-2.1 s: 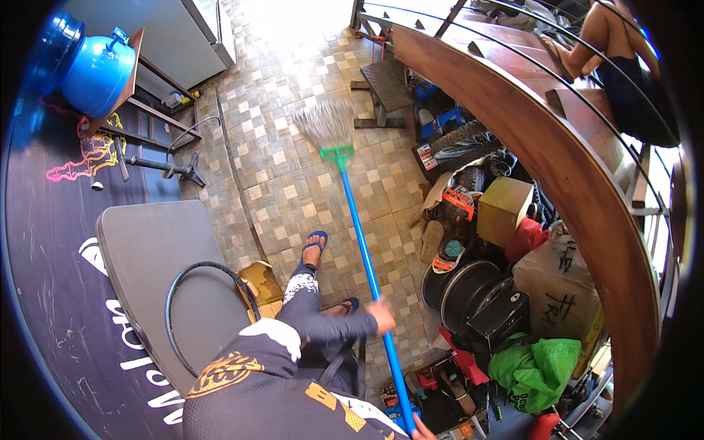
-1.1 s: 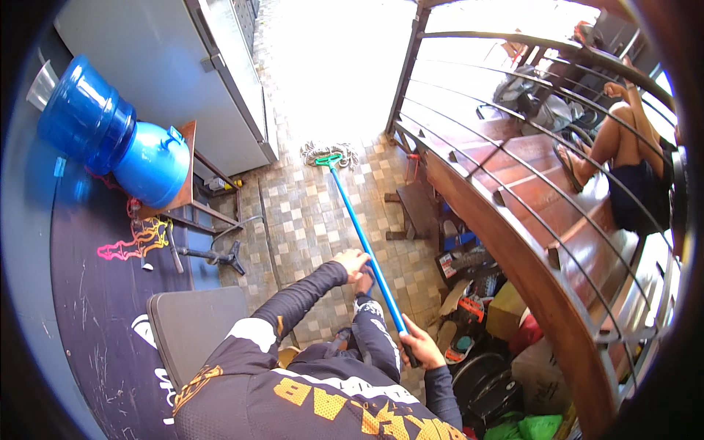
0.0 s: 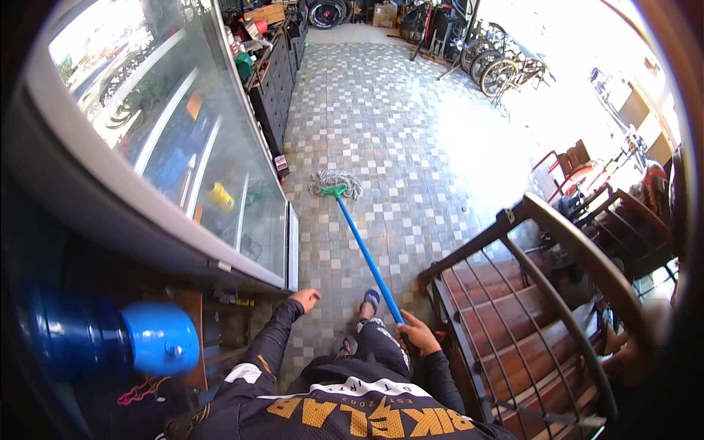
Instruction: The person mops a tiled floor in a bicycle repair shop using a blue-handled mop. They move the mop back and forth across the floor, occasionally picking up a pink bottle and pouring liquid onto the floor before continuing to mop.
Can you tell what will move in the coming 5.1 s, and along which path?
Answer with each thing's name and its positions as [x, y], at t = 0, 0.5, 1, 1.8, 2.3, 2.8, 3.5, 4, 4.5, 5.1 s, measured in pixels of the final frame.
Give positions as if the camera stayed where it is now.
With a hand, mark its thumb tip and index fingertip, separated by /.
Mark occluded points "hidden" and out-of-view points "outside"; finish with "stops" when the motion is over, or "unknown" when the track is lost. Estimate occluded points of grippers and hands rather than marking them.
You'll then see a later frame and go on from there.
blue-handled string mop: [364, 251] [386, 166] [363, 98] [374, 59] [396, 122] [364, 238] [330, 402] outside outside outside
clear plastic bottle of pink liquid: [232, 44] [232, 44] [226, 39] [252, 51] [334, 151] [309, 284] [243, 393] outside outside outside
left hand: [315, 299]/[319, 297] [303, 146]/[297, 137] [240, 48]/[214, 55] [261, 57]/[240, 54] [338, 171]/[313, 151] [318, 300]/[299, 279] [253, 402]/[232, 379] outside outside/[313, 439] outside
right hand: [399, 327]/[400, 311] [464, 203]/[456, 199] [446, 94]/[444, 109] [416, 68]/[412, 77] [403, 167]/[399, 157] [398, 317]/[401, 310] outside outside outside unknown

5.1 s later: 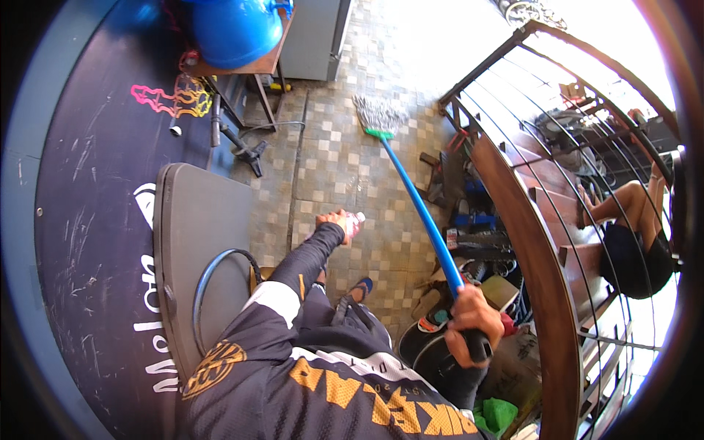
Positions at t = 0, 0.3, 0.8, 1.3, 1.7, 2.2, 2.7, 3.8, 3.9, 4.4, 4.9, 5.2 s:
blue-handled string mop: [412, 192] [417, 209] [416, 180] [434, 208] [426, 282] [433, 387] [448, 347] [441, 266] [442, 244] [447, 225] [406, 232] [358, 198]
clear plastic bottle of pink liquid: [349, 224] [316, 176] [251, 48] [264, 51] stops
left hand: [342, 242]/[338, 215] [318, 197]/[301, 167] [264, 57]/[234, 45] [295, 83]/[254, 69] [411, 300]/[409, 291] [412, 418]/[415, 415] [421, 365]/[425, 361] [419, 304]/[420, 300] [422, 280]/[424, 276] [434, 224]/[437, 217] [403, 269]/[399, 266] [349, 198]/[348, 195]
right hand: [447, 336]/[456, 325] [477, 359]/[482, 349] [496, 352]/[490, 339] [462, 361]/[465, 358] [427, 414]/[434, 412] outside outside [473, 410]/[470, 408] [468, 383]/[466, 383] [431, 301]/[435, 306] [464, 373]/[464, 373] [392, 291]/[398, 287]

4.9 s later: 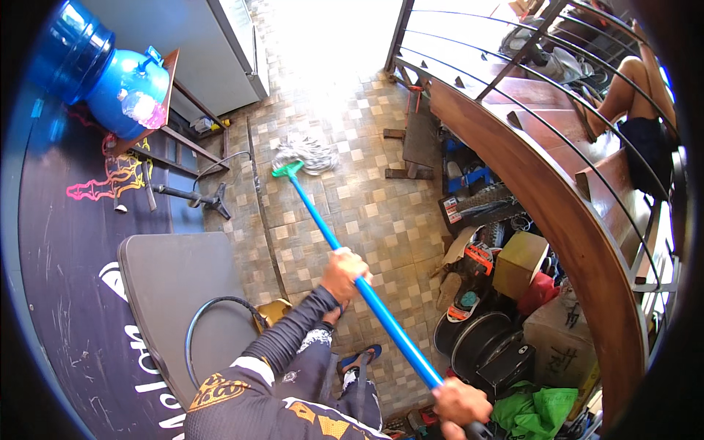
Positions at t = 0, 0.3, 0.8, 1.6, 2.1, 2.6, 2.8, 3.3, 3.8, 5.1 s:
blue-handled string mop: [330, 238] [276, 213] [361, 397] [313, 371] outside outside [355, 439] outside outside outside
left hand: [368, 277]/[360, 276] [292, 212]/[288, 210] [409, 386]/[401, 389] [351, 344]/[345, 346] [450, 426]/[444, 425] [426, 434]/[421, 435] [397, 420]/[393, 421] outside outside outside
right hand: [441, 425]/[448, 419] [331, 317]/[335, 311] outside outside unknown

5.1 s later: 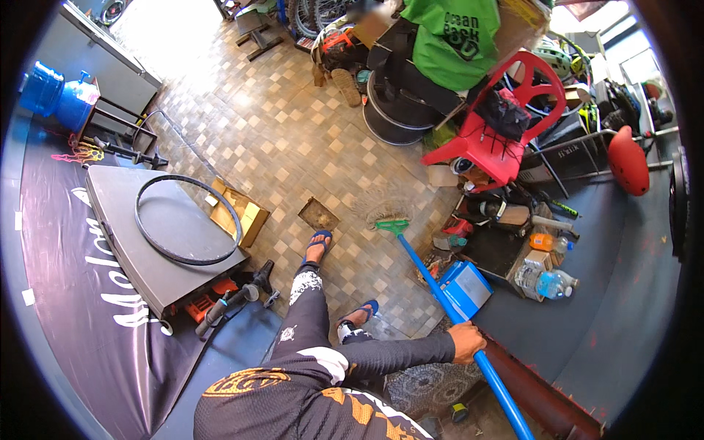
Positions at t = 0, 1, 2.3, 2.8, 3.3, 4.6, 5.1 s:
blue-handled string mop: [438, 294] [359, 157] [294, 172] [419, 287] [447, 385] [412, 422] [406, 412]
left hand: [473, 355]/[470, 349] [352, 172]/[350, 166] [304, 194]/[303, 188] [418, 290]/[417, 281] [474, 392]/[469, 387] [448, 383]/[440, 388] [425, 366]/[421, 370]

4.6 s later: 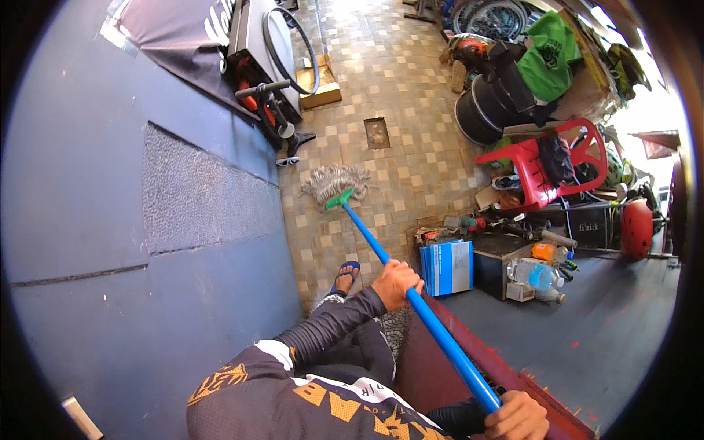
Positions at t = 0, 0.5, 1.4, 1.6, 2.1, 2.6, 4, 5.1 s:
blue-handled string mop: [385, 258] [370, 267] [369, 389] [347, 347] [356, 436] outside [406, 377] [388, 373]
left hand: [421, 284]/[409, 287] [400, 266]/[393, 268] [397, 369]/[394, 369] [367, 317]/[363, 316] [383, 408]/[374, 411] [425, 430]/[426, 427] [404, 362]/[410, 358] [399, 373]/[399, 372]
right hand: outside [460, 422]/[468, 411] outside outside outside outside outside outside

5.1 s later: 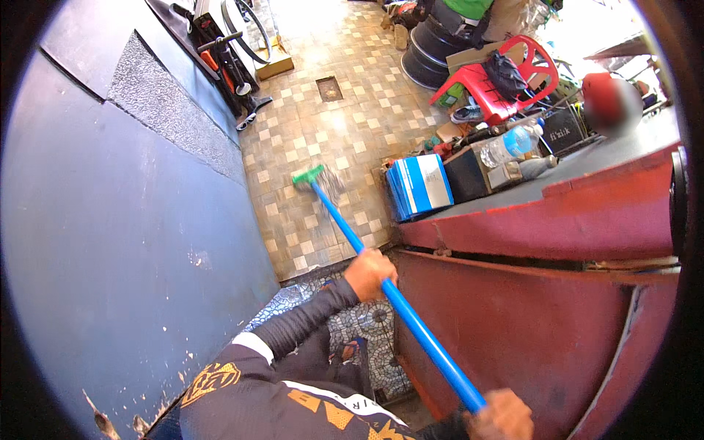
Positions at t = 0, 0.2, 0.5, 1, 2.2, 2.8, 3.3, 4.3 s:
blue-handled string mop: [363, 253] [331, 178] [332, 196] [392, 385] [350, 373] outside outside outside
left hand: [388, 287]/[387, 282] [345, 199]/[345, 195] [343, 210]/[341, 205] [418, 403]/[419, 401] [348, 368]/[352, 361] outside [256, 428]/[259, 432] [351, 434]/[354, 428]
right hand: outside [404, 305]/[409, 308] [402, 327]/[407, 328] unknown

